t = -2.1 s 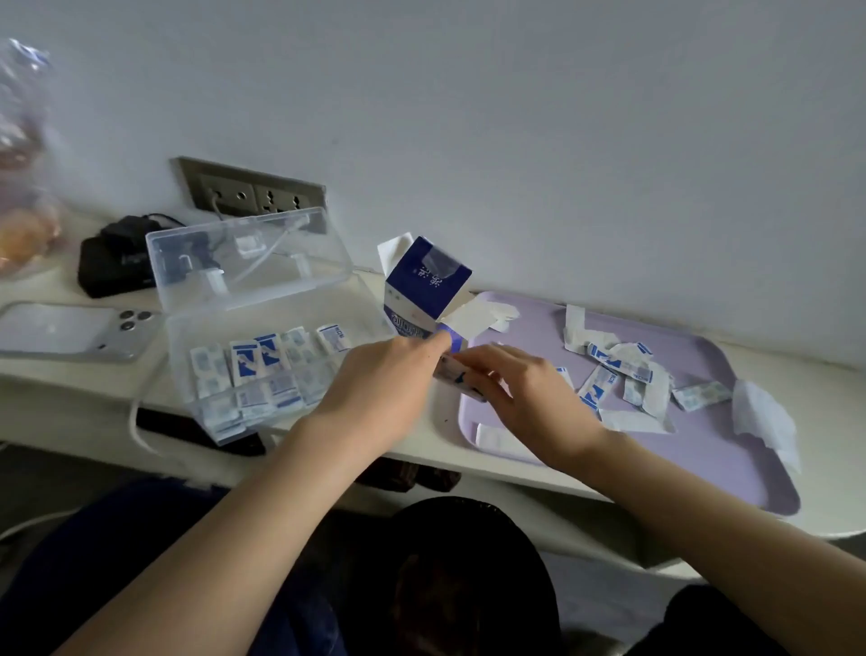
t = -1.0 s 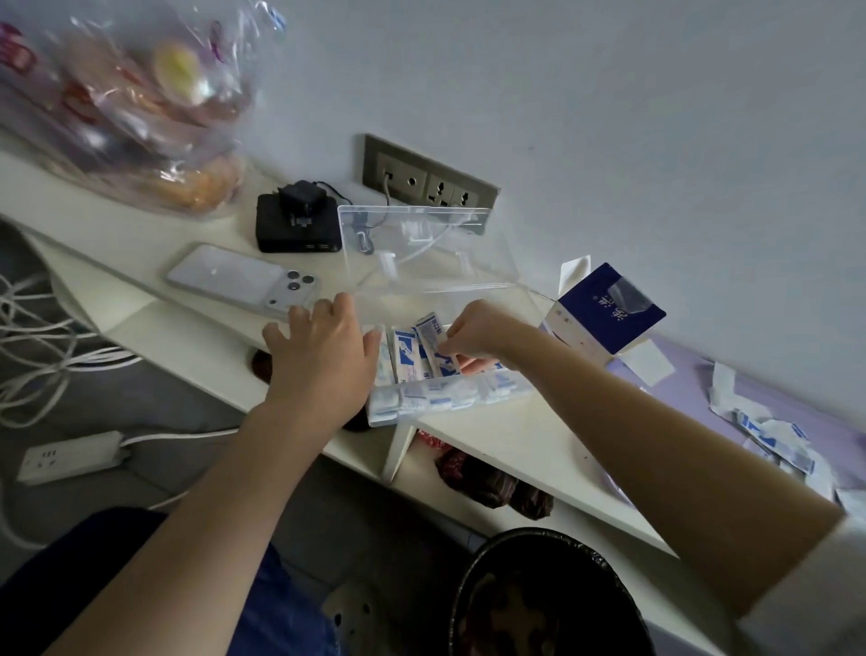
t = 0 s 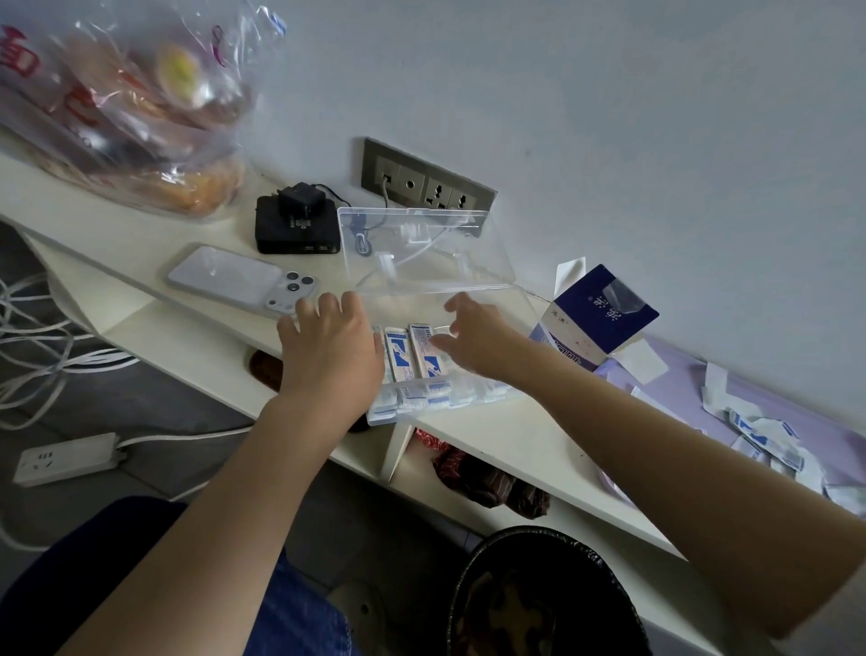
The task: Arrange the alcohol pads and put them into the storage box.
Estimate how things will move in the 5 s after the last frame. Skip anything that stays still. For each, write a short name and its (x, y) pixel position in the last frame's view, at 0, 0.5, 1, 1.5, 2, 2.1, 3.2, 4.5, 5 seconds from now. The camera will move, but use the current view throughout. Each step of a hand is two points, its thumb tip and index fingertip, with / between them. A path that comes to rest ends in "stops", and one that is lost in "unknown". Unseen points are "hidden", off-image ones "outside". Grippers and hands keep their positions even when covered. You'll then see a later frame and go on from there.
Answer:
thick stack of blue-and-white alcohol pads: (769, 441) (769, 441) (769, 441) (779, 446) (734, 445) (730, 442) (716, 409) (662, 438) (667, 439)
left hand: (371, 323)/(348, 300) (508, 357)/(497, 345) (613, 465)/(620, 446) (667, 466)/(667, 422) (676, 446)/(679, 404) (677, 449)/(680, 413) (694, 421)/(712, 391) (655, 437)/(644, 406) (641, 441)/(654, 430)
right hand: (429, 333)/(441, 309) (548, 385)/(537, 359) (714, 446)/(704, 420) (709, 432)/(713, 414) (762, 438)/(794, 440) (748, 437)/(777, 425) (737, 416)/(733, 409) (695, 446)/(681, 432) (691, 464)/(673, 432)

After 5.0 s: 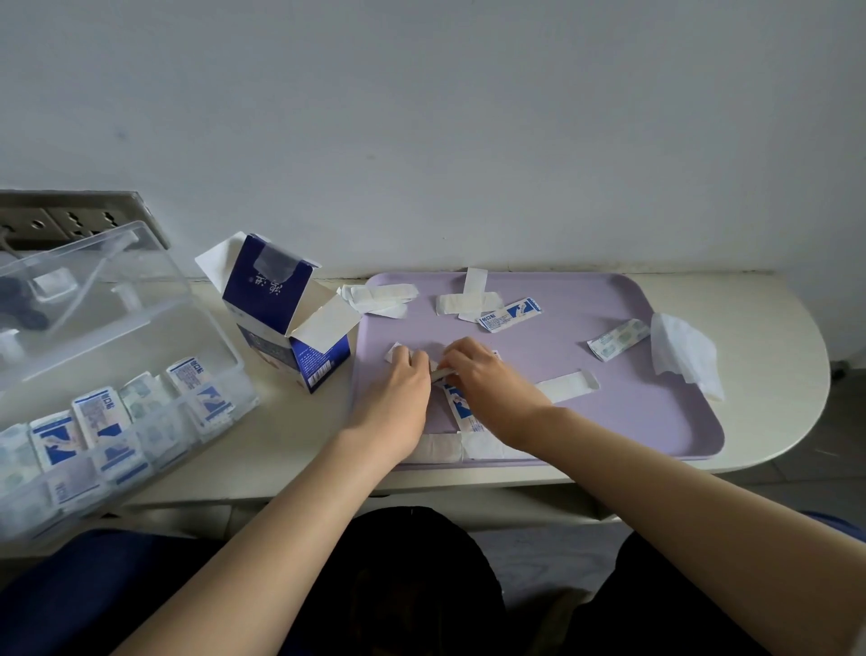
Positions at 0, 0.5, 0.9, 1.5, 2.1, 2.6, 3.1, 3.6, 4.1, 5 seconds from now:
thick stack of blue-and-white alcohol pads: (438, 371) (435, 371) (407, 388) (298, 424) (188, 458) outside (64, 368) (144, 390) (147, 400) (172, 382)
left hand: (406, 389)/(418, 370) (400, 383)/(423, 362) (374, 403)/(398, 373) (252, 434)/(283, 385) (192, 433)/(194, 444) (30, 336)/(65, 345) (100, 401)/(91, 399) (121, 418)/(116, 421) (118, 420)/(124, 418) (110, 428)/(121, 425)
right hand: (465, 385)/(440, 362) (459, 369)/(428, 347) (412, 390)/(411, 378) (324, 406)/(307, 399) (249, 429)/(238, 420) (143, 396)/(55, 342) (130, 337)/(115, 341) (193, 384)/(201, 387) (172, 369)/(157, 410) (207, 365)/(207, 354)

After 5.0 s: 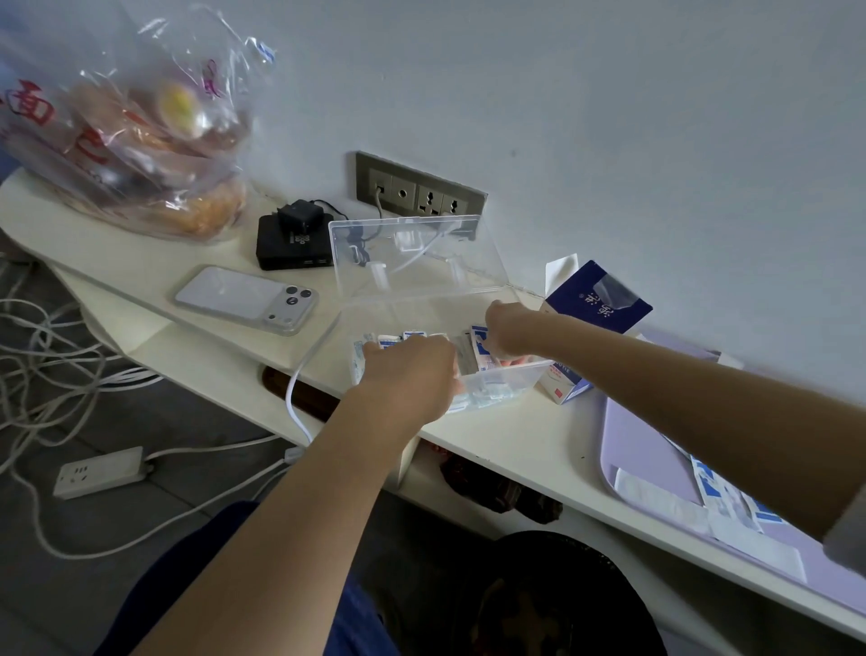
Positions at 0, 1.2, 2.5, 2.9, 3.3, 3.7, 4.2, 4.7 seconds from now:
thick stack of blue-and-white alcohol pads: (484, 349) (466, 349) (468, 349) (467, 345) (464, 348) (465, 346) (469, 355) (469, 355)
left hand: (452, 366)/(446, 365) (453, 367)/(444, 359) (450, 372)/(447, 364) (459, 375)/(446, 363) (461, 374)/(446, 364) (462, 377)/(446, 368) (547, 366)/(548, 344) (674, 445)/(663, 415)
right hand: (495, 344)/(496, 336) (461, 363)/(477, 349) (470, 379)/(487, 360) (462, 358)/(485, 353) (469, 329)/(478, 311) (471, 337)/(488, 344) (608, 402)/(582, 395) (731, 424)/(743, 390)

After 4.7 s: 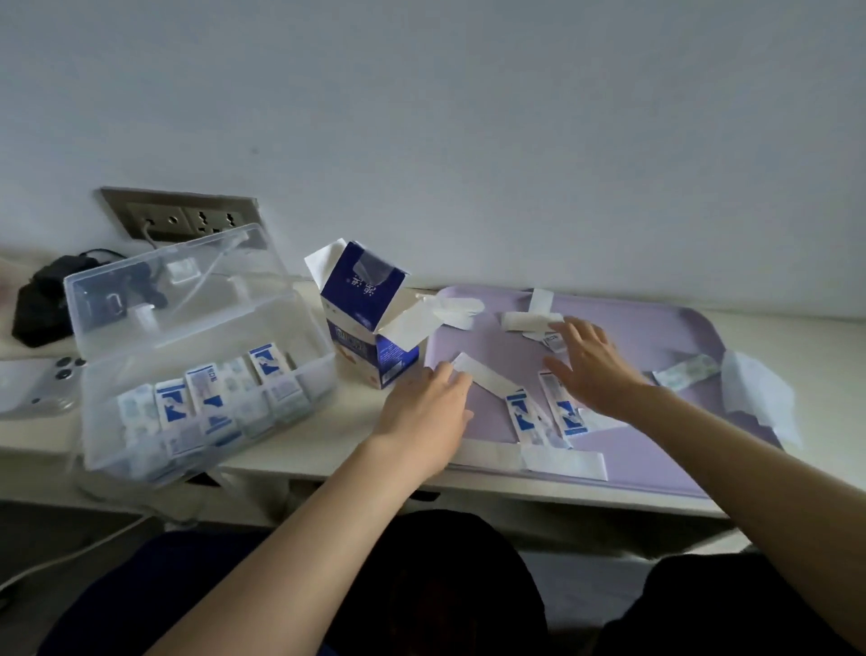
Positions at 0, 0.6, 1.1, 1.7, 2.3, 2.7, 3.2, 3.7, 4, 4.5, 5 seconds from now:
small stack of white alcohol pads: (455, 310) (438, 310) (452, 332) (476, 390) (480, 396) (476, 391) (417, 421) (223, 342) (193, 350) (156, 388) (143, 411)
left hand: (474, 397)/(467, 370) (455, 397)/(453, 364) (455, 384)/(451, 360) (440, 390)/(451, 370) (448, 406)/(462, 381) (438, 405)/(462, 371) (367, 414)/(385, 420) (197, 336)/(181, 329) (103, 394)/(88, 364) (96, 403)/(85, 363) (96, 405)/(85, 362)
right hand: (544, 354)/(552, 319) (443, 333)/(441, 293) (466, 324)/(456, 321) (485, 388)/(478, 371) (501, 399)/(478, 378) (516, 400)/(472, 379) (436, 422)/(417, 414) (217, 338)/(249, 365) (186, 346)/(211, 359) (161, 383)/(180, 400) (133, 415)/(165, 401)

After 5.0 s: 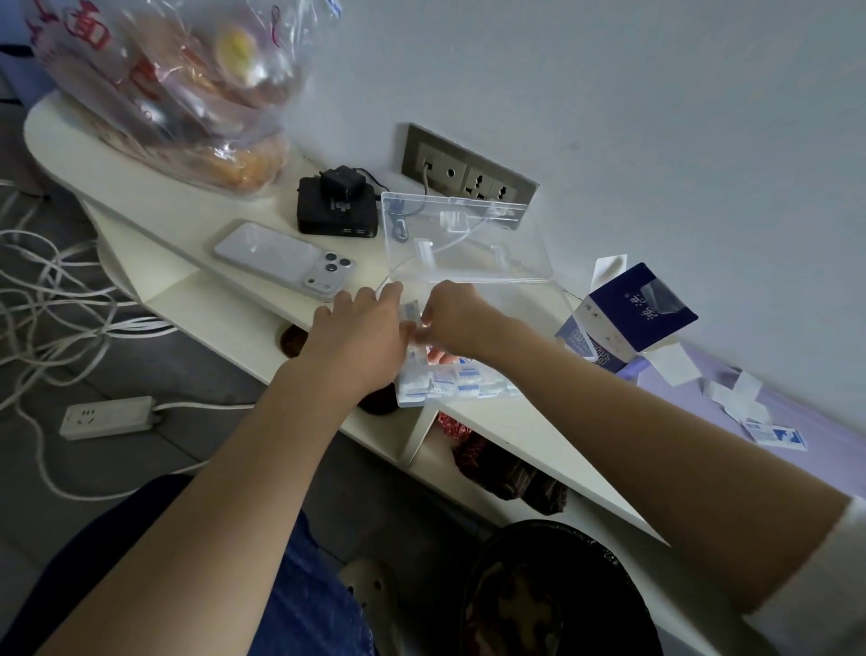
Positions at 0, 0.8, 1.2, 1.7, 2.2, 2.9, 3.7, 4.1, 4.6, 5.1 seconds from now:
bunch of mixed alcohol pads: (752, 417) (752, 417) (752, 417) (752, 417) (716, 406) (713, 422) (718, 465) (708, 468) (697, 461) (704, 463)
left hand: (408, 315)/(397, 273) (433, 312)/(430, 280) (561, 360)/(557, 341) (692, 450)/(690, 423) (683, 448)/(688, 426) (707, 453)/(700, 424) (668, 441)/(702, 429) (665, 416)/(698, 404) (667, 420)/(673, 411) (730, 457)/(665, 408)
right hand: (409, 332)/(425, 330) (474, 325)/(466, 323) (588, 397)/(577, 379) (757, 450)/(762, 422) (734, 415)/(730, 394) (726, 398)/(709, 394) (724, 481)/(725, 437) (703, 500)/(747, 467) (708, 494)/(726, 468) (731, 469)/(750, 434)

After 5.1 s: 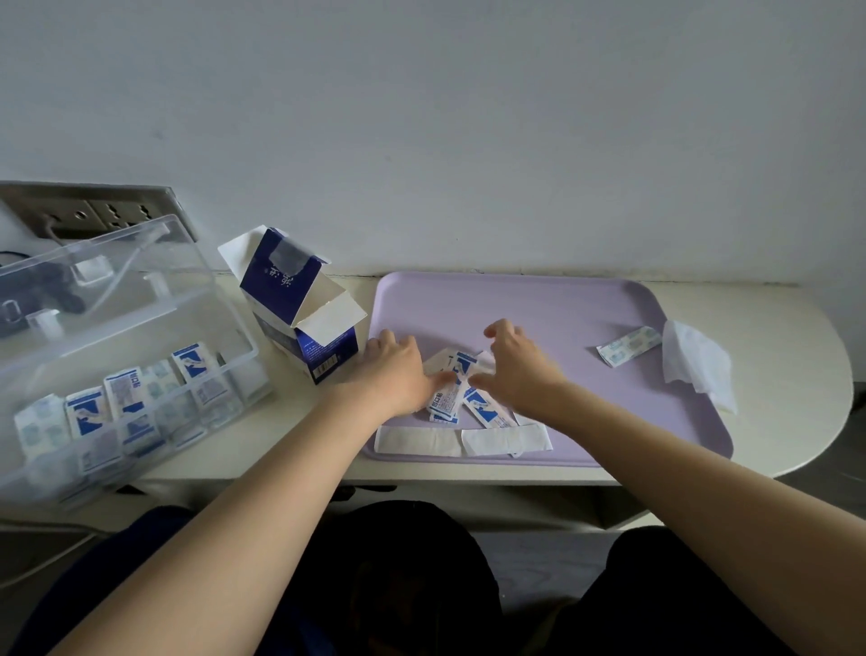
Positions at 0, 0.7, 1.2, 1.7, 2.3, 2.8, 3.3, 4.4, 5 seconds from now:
bunch of mixed alcohol pads: (451, 383) (446, 372) (454, 370) (450, 370) (441, 372) (432, 364) (374, 408) (130, 333) (149, 380)
left hand: (459, 368)/(409, 347) (437, 384)/(428, 364) (430, 368)/(419, 352) (416, 372)/(419, 361) (422, 384)/(415, 366) (400, 375)/(413, 366) (339, 404)/(362, 400) (108, 410)/(107, 401) (83, 417)/(92, 418)
right hand: (472, 376)/(486, 332) (443, 382)/(430, 332) (459, 363)/(452, 331) (458, 373)/(445, 361) (457, 378)/(439, 357) (454, 368)/(431, 346) (400, 410)/(380, 394) (161, 338)/(175, 340) (172, 382)/(194, 368)

